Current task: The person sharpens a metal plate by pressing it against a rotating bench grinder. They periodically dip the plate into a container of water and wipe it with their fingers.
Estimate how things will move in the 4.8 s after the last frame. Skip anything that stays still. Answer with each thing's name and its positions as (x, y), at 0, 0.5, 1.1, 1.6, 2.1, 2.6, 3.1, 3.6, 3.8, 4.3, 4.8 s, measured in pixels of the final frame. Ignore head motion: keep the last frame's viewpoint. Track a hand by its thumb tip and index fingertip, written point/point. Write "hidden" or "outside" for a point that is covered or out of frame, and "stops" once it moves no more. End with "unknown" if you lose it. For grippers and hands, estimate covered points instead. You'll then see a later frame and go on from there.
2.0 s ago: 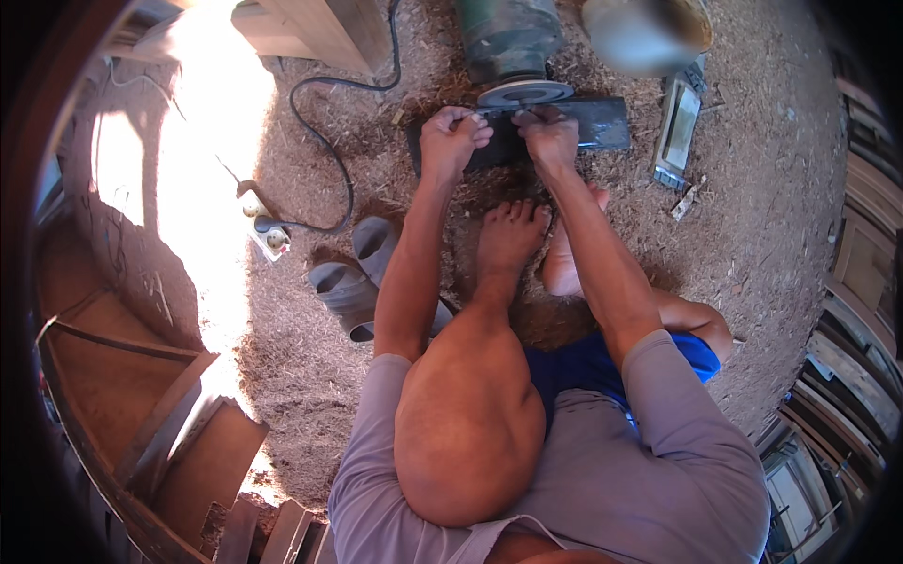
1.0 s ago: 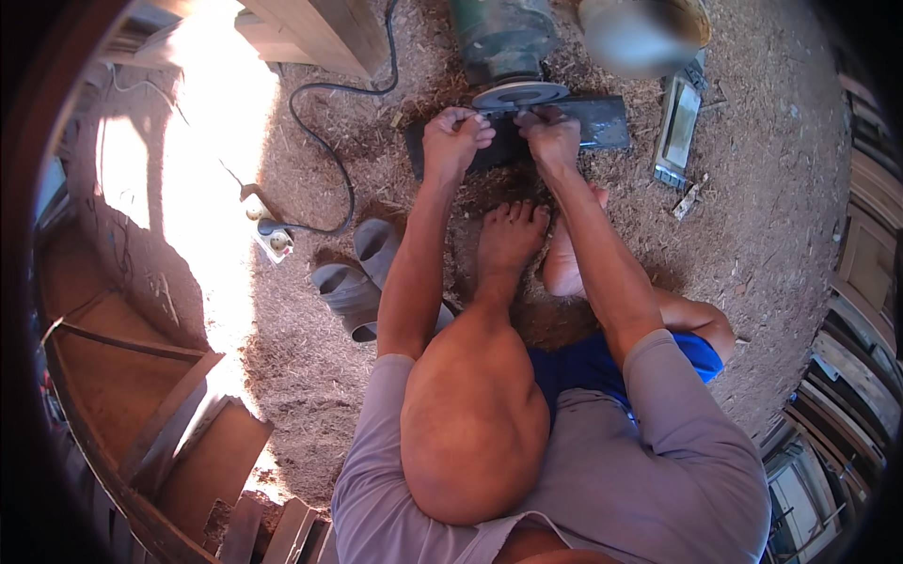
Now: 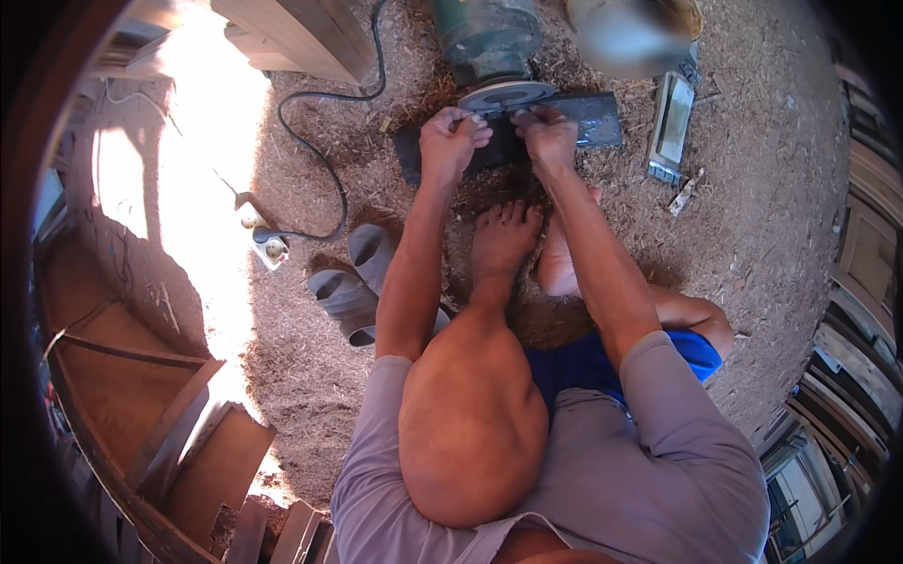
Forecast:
slotted metal blade plate: (495, 116) (490, 115) (488, 187) (562, 211) (576, 219) (571, 219) (564, 229) (597, 209) (603, 214) (590, 210) (586, 207)
left hand: (477, 116)/(478, 117) (468, 116)/(469, 116) (478, 168)/(477, 156) (555, 192)/(555, 187) (562, 201)/(559, 198) (560, 201)/(555, 197) (546, 196)/(565, 195) (572, 238)/(589, 206) (593, 261)/(607, 198) (597, 239)/(602, 210) (597, 231)/(596, 218)
right hand: (519, 114)/(523, 113) (512, 117)/(521, 114) (512, 224)/(509, 203) (578, 251)/(581, 233) (596, 256)/(599, 239) (592, 256)/(594, 239) (571, 242)/(574, 232) (601, 230)/(601, 223) (607, 233)/(605, 229) (604, 220)/(598, 220) (602, 215)/(593, 213)

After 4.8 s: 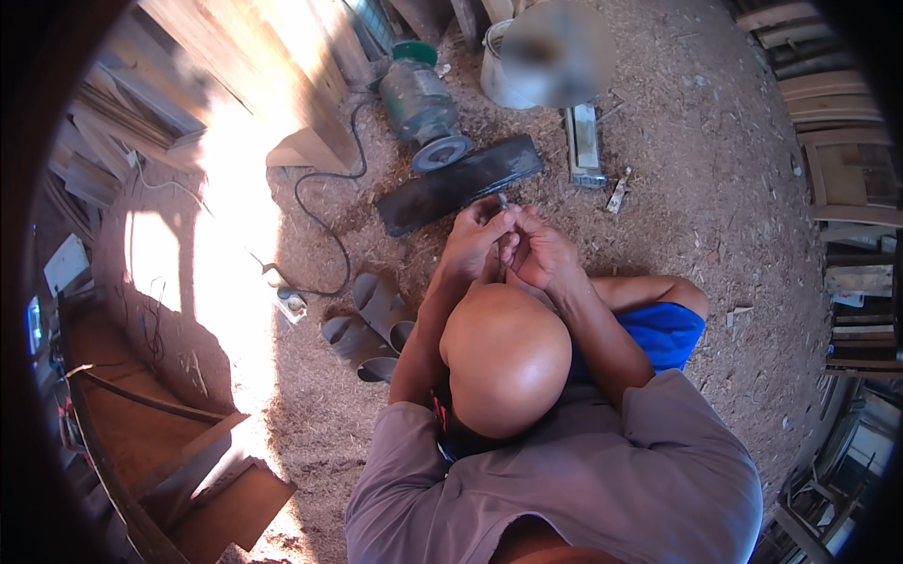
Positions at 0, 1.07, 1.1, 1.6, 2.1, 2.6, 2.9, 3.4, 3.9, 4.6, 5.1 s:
slotted metal blade plate: (502, 203) (496, 222) (494, 224) (484, 237) (485, 237) (483, 240) (484, 226) (483, 224) (484, 221) stops
left hand: (512, 214)/(513, 210) (464, 220)/(494, 198) (461, 220)/(493, 200) (459, 225)/(485, 212) (456, 224)/(485, 212) (448, 221)/(481, 213) (483, 231)/(508, 212) (485, 236)/(506, 219) (476, 214)/(480, 201) (485, 215)/(487, 212) (472, 214)/(473, 211)
right hand: (518, 207)/(511, 209) (513, 231)/(505, 228) (511, 234)/(504, 232) (502, 245)/(495, 242) (503, 245)/(495, 242) (502, 246)/(493, 243) (499, 237)/(493, 235) (499, 235)/(491, 230) (501, 228)/(497, 224) (501, 230)/(503, 222) (502, 216)/(499, 212)

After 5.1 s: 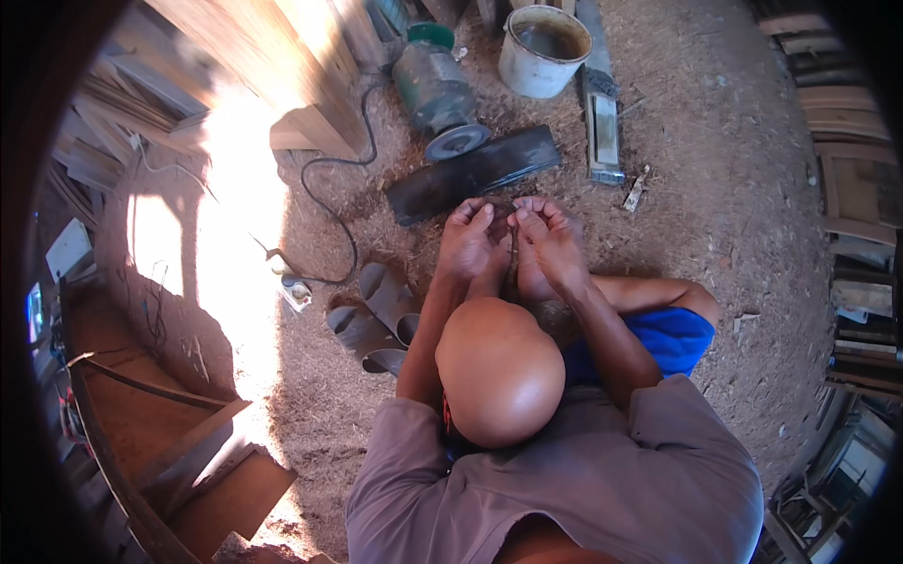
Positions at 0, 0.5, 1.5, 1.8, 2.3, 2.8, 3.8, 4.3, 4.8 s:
slotted metal blade plate: (502, 210) (478, 186) (471, 164) (472, 164) (470, 165) stops
left hand: (488, 208)/(490, 204) (462, 196)/(457, 193) (451, 174)/(451, 172) stops
right hand: (521, 213)/(518, 208) (498, 187)/(497, 186) (485, 164)/(490, 162) stops

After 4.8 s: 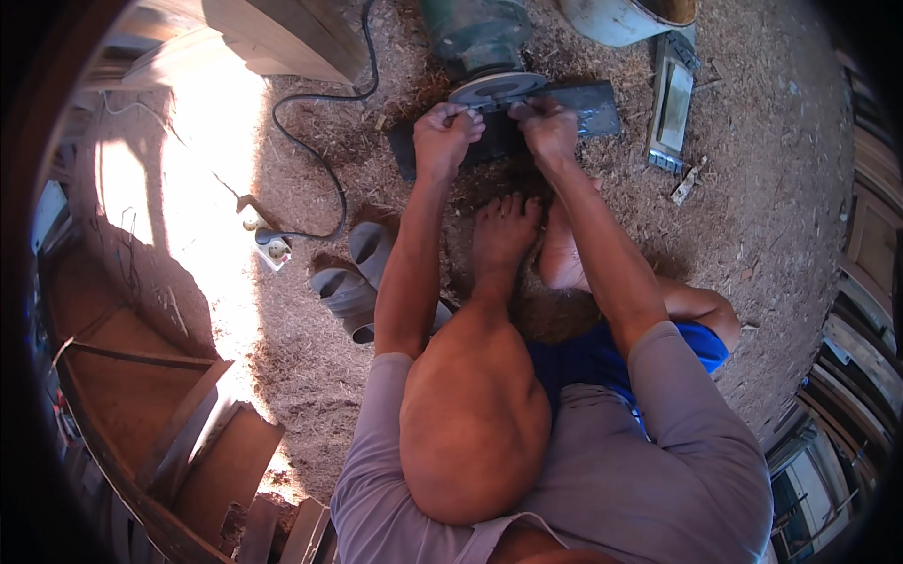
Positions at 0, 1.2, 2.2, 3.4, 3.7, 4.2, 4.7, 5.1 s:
slotted metal blade plate: (492, 106) (485, 104) (484, 104) (499, 170) (554, 192) (589, 202) (579, 202) (577, 202)
left hand: (469, 110)/(471, 110) (461, 113)/(462, 112) (458, 114)/(460, 113) (477, 152)/(477, 136) (540, 157)/(545, 148) (574, 179)/(575, 180) (565, 178)/(565, 179) (557, 172)/(570, 161)
right hand: (516, 109)/(527, 108) (513, 110)/(512, 106) (512, 109)/(510, 106) (532, 211)/(534, 192) (574, 254)/(587, 239) (603, 247)/(610, 237) (594, 244)/(601, 233) (593, 238)/(596, 223)

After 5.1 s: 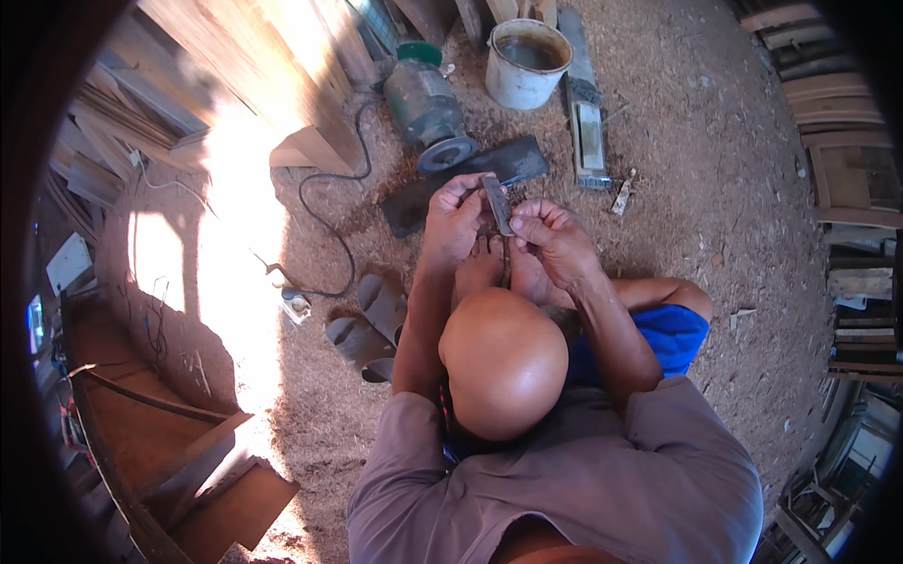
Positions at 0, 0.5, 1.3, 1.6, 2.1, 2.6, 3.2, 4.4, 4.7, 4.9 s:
slotted metal blade plate: (498, 204) (512, 194) (510, 197) (510, 197) (512, 203) (493, 222) (495, 223) (494, 239) (494, 246) (496, 246)
left hand: (481, 190)/(488, 181) (504, 212)/(505, 181) (518, 211)/(515, 193) (519, 209)/(517, 199) (516, 227)/(515, 184) (489, 239)/(516, 210) (492, 236)/(514, 214) (473, 232)/(501, 222) stops
right hand: (514, 223)/(514, 214) (520, 215)/(517, 209) (525, 207)/(521, 206) (527, 205)/(522, 205) (521, 213)/(518, 211) (509, 233)/(501, 230) (510, 233)/(498, 224) (508, 247)/(502, 246) (510, 254)/(501, 251) (512, 254)/(502, 251)

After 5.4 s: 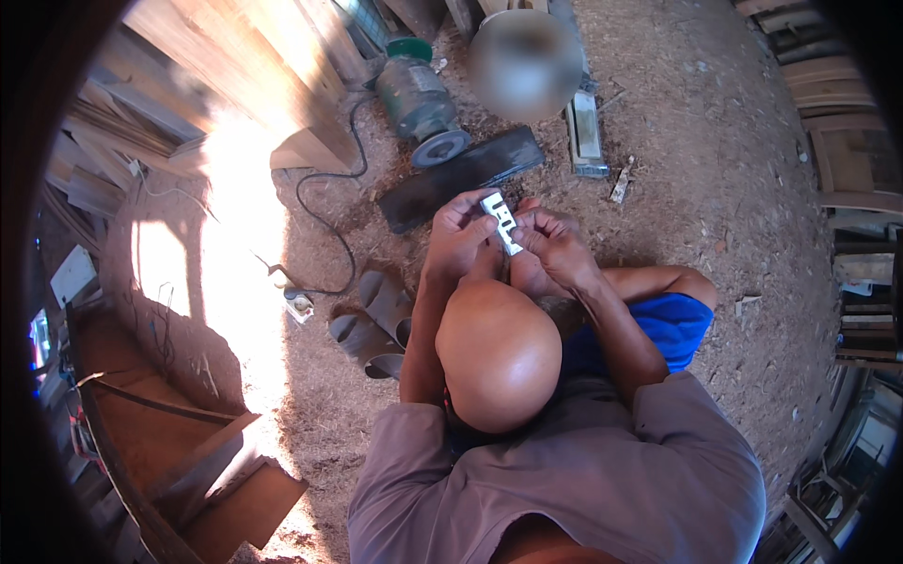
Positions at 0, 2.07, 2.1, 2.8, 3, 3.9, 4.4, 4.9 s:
slotted metal blade plate: (501, 224) (495, 202) (494, 201) (459, 176) stops
left hand: (490, 215)/(496, 197) (478, 202)/(481, 203) (474, 203)/(476, 203) (445, 187)/(443, 188) (441, 185)/(441, 185) (440, 177)/(439, 179) stops
right hand: (515, 232)/(510, 234) (515, 207)/(510, 203) (515, 204)/(510, 201) (475, 175)/(479, 171) stops

